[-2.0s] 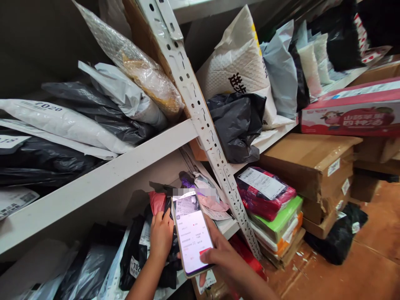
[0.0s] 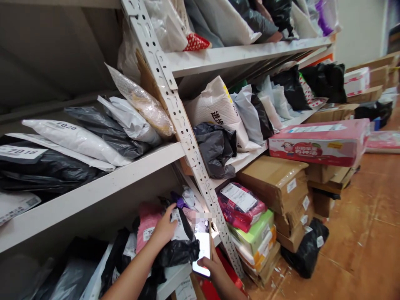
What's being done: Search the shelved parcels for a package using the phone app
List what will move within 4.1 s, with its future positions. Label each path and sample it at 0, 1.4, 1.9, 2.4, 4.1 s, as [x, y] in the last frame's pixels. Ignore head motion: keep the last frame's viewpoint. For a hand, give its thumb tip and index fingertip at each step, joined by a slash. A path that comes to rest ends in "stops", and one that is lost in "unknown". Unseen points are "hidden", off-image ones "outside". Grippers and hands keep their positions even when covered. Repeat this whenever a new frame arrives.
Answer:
smartphone: [202, 247] [209, 236] [214, 235] [213, 237] outside
right hand: [199, 261]/[206, 233] [205, 258]/[208, 223] [222, 260]/[216, 217] [218, 263]/[212, 220] [242, 273]/[243, 268]

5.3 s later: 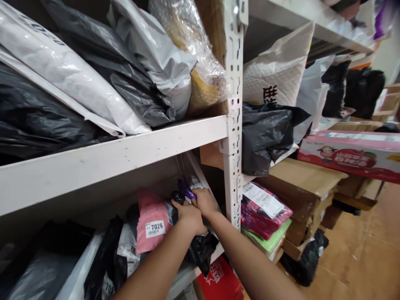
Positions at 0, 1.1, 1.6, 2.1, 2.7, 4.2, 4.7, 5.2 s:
black plastic parcel with white label: [199, 242] [184, 232] [179, 234] [174, 237] [182, 247] [181, 248] [180, 246] hidden
small purple parcel: [186, 192] [194, 198] [194, 198] [194, 198] [207, 206] [211, 210] stops
pale pink parcel: hidden [203, 217] [201, 217] [195, 222] [197, 228] [200, 228] [200, 228] hidden
left hand: [206, 227]/[196, 206] [178, 185]/[167, 177] unknown
right hand: [192, 198]/[191, 196] [206, 226]/[207, 209] [204, 234]/[202, 217] [194, 247]/[196, 224] [195, 249]/[196, 223] unknown

